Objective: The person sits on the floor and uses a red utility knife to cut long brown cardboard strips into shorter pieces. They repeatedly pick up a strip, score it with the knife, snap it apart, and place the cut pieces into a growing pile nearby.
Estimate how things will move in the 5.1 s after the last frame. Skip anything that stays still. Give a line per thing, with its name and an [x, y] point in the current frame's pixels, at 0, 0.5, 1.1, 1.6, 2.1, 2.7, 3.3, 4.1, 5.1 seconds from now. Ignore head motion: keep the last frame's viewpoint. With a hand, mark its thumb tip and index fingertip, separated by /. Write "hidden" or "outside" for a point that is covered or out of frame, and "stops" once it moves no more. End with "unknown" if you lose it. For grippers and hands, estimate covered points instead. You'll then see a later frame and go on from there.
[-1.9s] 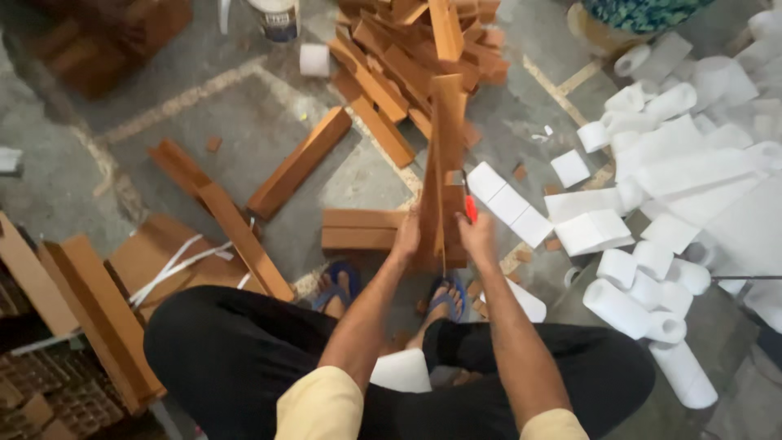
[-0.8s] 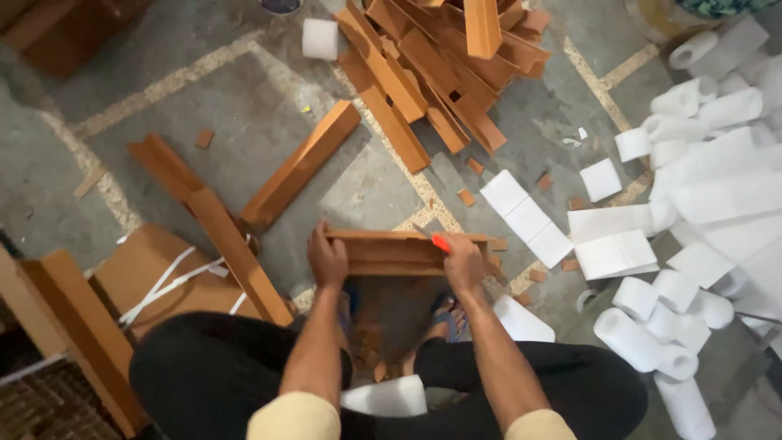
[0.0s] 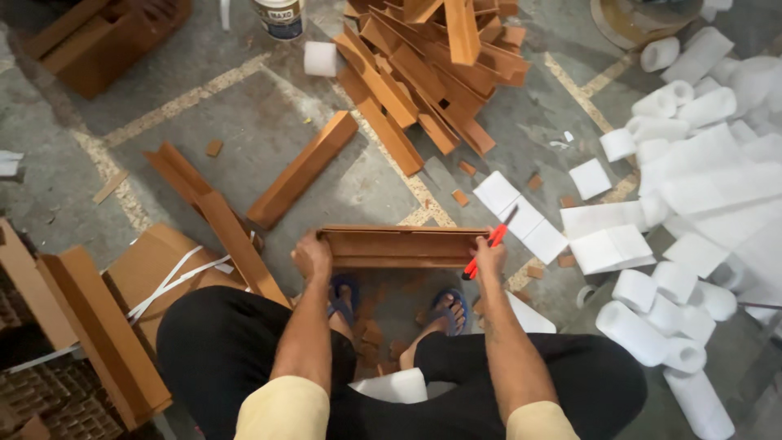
red utility knife: [491, 243] [492, 244] [471, 235] [420, 245] [416, 250] [412, 231] [431, 256] [426, 252] [396, 297]
brown cardboard strip with flap: [403, 244] [408, 247] [408, 243] [411, 236] [410, 235] [414, 231] [411, 244] [409, 244] [415, 239]
brown angled cardboard strip: [403, 229] [405, 230] [406, 228] [405, 218] [404, 218] [408, 212] [410, 227] [406, 223] [415, 221]
left hand: [323, 232]/[319, 230] [323, 231]/[321, 231] [389, 234]/[388, 229] [396, 223]/[396, 225] [396, 224]/[396, 224] [399, 228]/[400, 223] [401, 229]/[412, 220] [406, 231]/[408, 231] [405, 234]/[411, 223]
right hand: [478, 234]/[485, 224] [480, 238]/[486, 231] [461, 243]/[475, 233] [415, 254]/[424, 239] [411, 260]/[421, 249] [413, 240]/[416, 238] [424, 266]/[434, 263] [420, 258]/[431, 256] [397, 304]/[401, 295]

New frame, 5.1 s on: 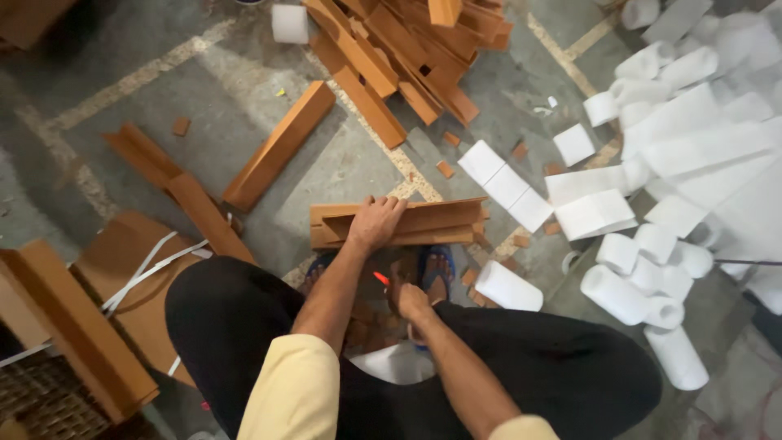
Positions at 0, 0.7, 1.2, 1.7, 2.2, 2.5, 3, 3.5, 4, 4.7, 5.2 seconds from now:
brown angled cardboard strip: [406, 207] [397, 209] [424, 121] [431, 159] [348, 181] [362, 177] [351, 100] outside stops
left hand: [393, 218]/[400, 206] [388, 239]/[392, 220] [401, 217]/[388, 187] [424, 203]/[432, 191] [351, 214]/[357, 208] [344, 202]/[343, 190] [311, 155]/[303, 138] [340, 162]/[340, 150] [581, 405]/[548, 381] [514, 439]/[508, 429] [229, 357]/[221, 329]
right hand: [386, 289]/[390, 278] [407, 210]/[405, 209] [431, 163]/[427, 155] [441, 202]/[438, 202] [362, 222]/[371, 226] [387, 218]/[390, 219] [371, 190]/[383, 189] [472, 181]/[480, 152] [631, 414]/[625, 421] [634, 401]/[634, 398] [385, 295]/[395, 287]

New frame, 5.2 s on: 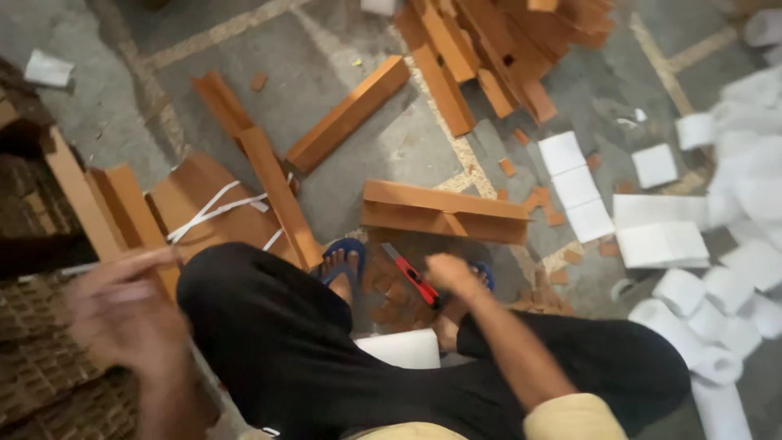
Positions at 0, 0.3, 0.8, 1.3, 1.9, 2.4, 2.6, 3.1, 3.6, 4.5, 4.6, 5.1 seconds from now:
red utility knife: [412, 275] [412, 275] [412, 275] [412, 275] [412, 275] [412, 275] [412, 275] [412, 275] [412, 275] [412, 275] [400, 261] [458, 243]
brown cardboard strip with flap: [447, 221] [447, 221] [447, 221] [447, 221] [444, 213] [443, 216] [448, 213] [566, 162] [515, 182] [441, 215] [443, 212] [433, 213]
brown angled cardboard strip: [348, 112] [348, 112] [348, 112] [348, 112] [351, 100] [349, 110] [351, 84] [420, 136] [450, 212] [445, 198] [447, 197] [440, 197]
left hand: [277, 292]/[273, 266] [287, 313]/[280, 305] [284, 274]/[278, 270] [285, 130]/[291, 120] [330, 129]/[315, 120] [334, 128]/[313, 125] [336, 113]/[325, 116] [397, 181]/[408, 176] [402, 183]/[404, 185] [367, 188]/[369, 177] [366, 182]/[365, 173] [362, 183]/[363, 174]
right hand: [421, 275]/[432, 269] [369, 342]/[370, 331] [367, 329]/[369, 328] [466, 218]/[474, 203] [473, 211]/[470, 198] [474, 225]/[470, 212] [481, 229]/[481, 218] [577, 208]/[584, 204] [538, 222]/[547, 213] [422, 255]/[424, 257] [409, 270]/[411, 261] [457, 246]/[463, 240]

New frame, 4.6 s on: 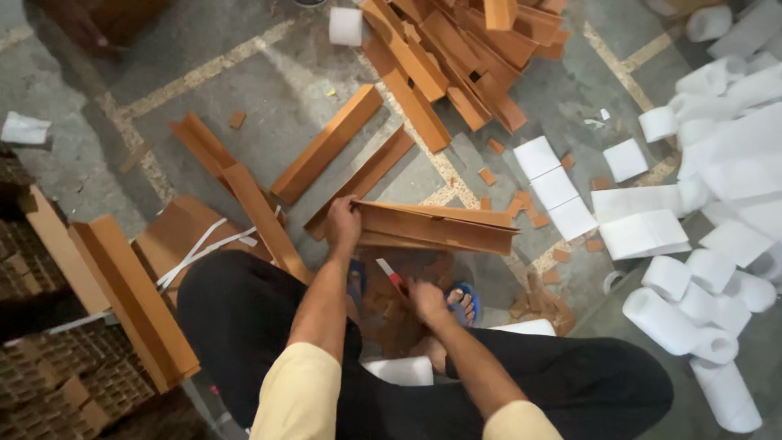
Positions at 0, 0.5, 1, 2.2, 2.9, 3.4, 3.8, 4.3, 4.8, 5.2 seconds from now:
red utility knife: [396, 280] [452, 257] [523, 234] [521, 236] [445, 240] [441, 236] [436, 217] [452, 246] [453, 237] [450, 228]
brown cardboard strip with flap: [434, 227] [428, 230] [432, 230] [435, 222] [433, 215] [431, 205] [437, 201] [437, 215] [440, 216] [441, 202]
left hand: [355, 206]/[354, 196] [351, 206]/[352, 198] [347, 207]/[348, 201] [417, 211]/[415, 211] [424, 207]/[423, 209] [424, 205]/[431, 203] [427, 210]/[427, 206] [427, 208]/[432, 205] [434, 208]/[434, 205] [434, 212]/[438, 208]
right hand: [405, 288]/[407, 279] [451, 260]/[456, 253] [508, 236]/[513, 228] [506, 229]/[519, 226] [438, 247]/[452, 234] [435, 244]/[445, 241] [439, 229]/[441, 226] [448, 259]/[458, 259] [445, 247]/[459, 245] [451, 236]/[455, 236]

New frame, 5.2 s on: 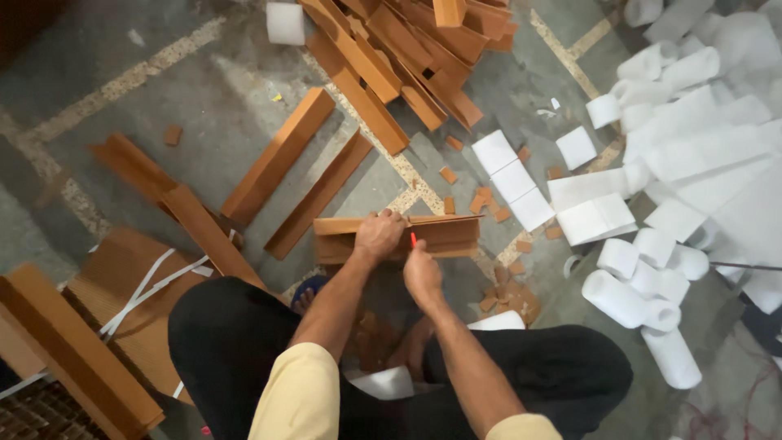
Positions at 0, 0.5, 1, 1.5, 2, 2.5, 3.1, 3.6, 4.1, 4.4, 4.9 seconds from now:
red utility knife: [413, 241] [417, 260] [385, 302] stops
brown cardboard strip with flap: [401, 237] [406, 249] [423, 286] [395, 305] [395, 305] [395, 305] [395, 305] [395, 305] [394, 245] [494, 234] [563, 265]
brown angled cardboard strip: [403, 221] [406, 220] [407, 229] [398, 226] [502, 224] [453, 232] [367, 179] outside outside stops
brown angled cardboard strip: [319, 193] [319, 193] [319, 193] [319, 193] [319, 193] [319, 193] [319, 193] [319, 193] [322, 171] [408, 149] [405, 253]
left hand: [396, 229]/[399, 225] [395, 226]/[395, 227] [379, 252]/[390, 228] [383, 257]/[389, 248] [471, 241]/[462, 233] [440, 242]/[439, 240] [359, 189]/[358, 186] [307, 183]/[301, 173] [292, 202]/[289, 202] [349, 186]/[352, 179] [359, 239]/[364, 237]
right hand: [415, 251]/[419, 250] [412, 272]/[421, 272] [399, 273]/[403, 257] [417, 214]/[412, 214] [483, 234]/[482, 228] [457, 246]/[455, 249] [398, 273]/[407, 245] [464, 83]/[488, 66] [441, 246]/[433, 231] [510, 238]/[516, 217] [530, 246]/[539, 228]

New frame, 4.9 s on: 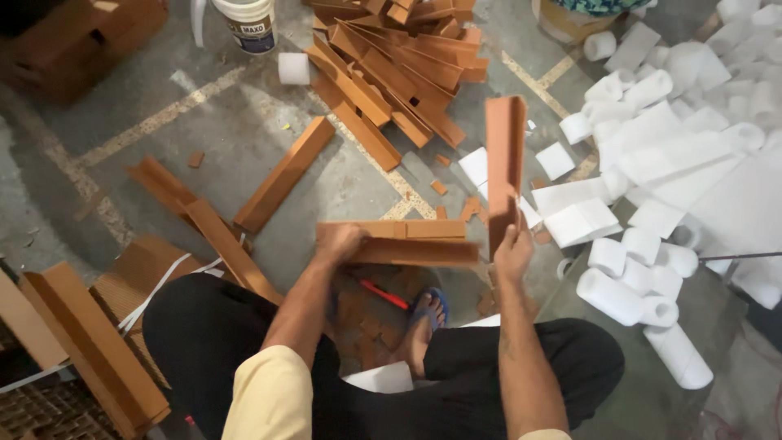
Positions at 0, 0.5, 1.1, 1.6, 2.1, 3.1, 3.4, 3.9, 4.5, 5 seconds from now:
red utility knife: [382, 293] [382, 293] [382, 293] [382, 293] [382, 293] [382, 284] [421, 254] [406, 243] [402, 242] [397, 238]
brown cardboard strip with flap: [505, 178] [422, 200] [389, 226] [389, 230] [399, 231] [398, 215] [395, 228] [392, 216] [384, 208] [385, 218]
brown angled cardboard strip: [403, 249] [397, 240] [389, 221] [389, 223] [395, 222] [398, 217] [398, 220] [398, 217] [396, 217] [396, 224]
left hand: [359, 235]/[363, 234] [349, 226]/[353, 227] [312, 214]/[311, 204] [314, 227]/[314, 224] [314, 227]/[314, 225] [372, 224]/[374, 224] [377, 227]/[376, 228] [380, 224]/[382, 226] [385, 225]/[386, 224] [389, 225]/[389, 223]
right hand: [513, 222]/[519, 205] [473, 232]/[471, 219] [432, 237]/[427, 227] [459, 239]/[483, 219] [457, 237]/[474, 225] [398, 297]/[388, 284] [419, 270]/[424, 257] [404, 260]/[415, 245] [401, 256]/[411, 254] [401, 243]/[406, 238]

